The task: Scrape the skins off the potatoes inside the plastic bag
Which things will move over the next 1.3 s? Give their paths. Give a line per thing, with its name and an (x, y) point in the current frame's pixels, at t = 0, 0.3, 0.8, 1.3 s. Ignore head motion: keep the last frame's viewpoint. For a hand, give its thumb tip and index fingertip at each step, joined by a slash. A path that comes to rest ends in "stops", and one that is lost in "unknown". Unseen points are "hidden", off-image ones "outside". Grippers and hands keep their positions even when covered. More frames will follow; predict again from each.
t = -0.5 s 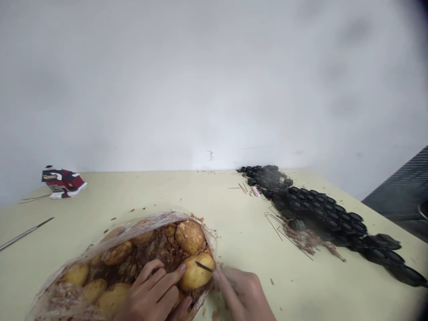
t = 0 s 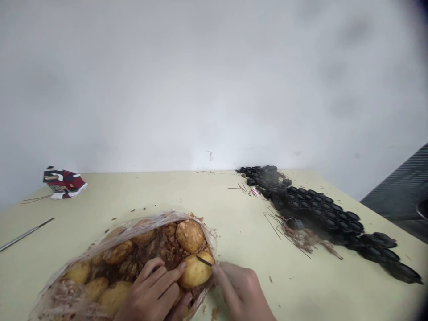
small dark scraping blade: (207, 263) (205, 266) (204, 271) (205, 278)
right hand: (213, 270)/(220, 300) (212, 272)/(220, 303) (212, 276)/(226, 305) (214, 277)/(227, 310)

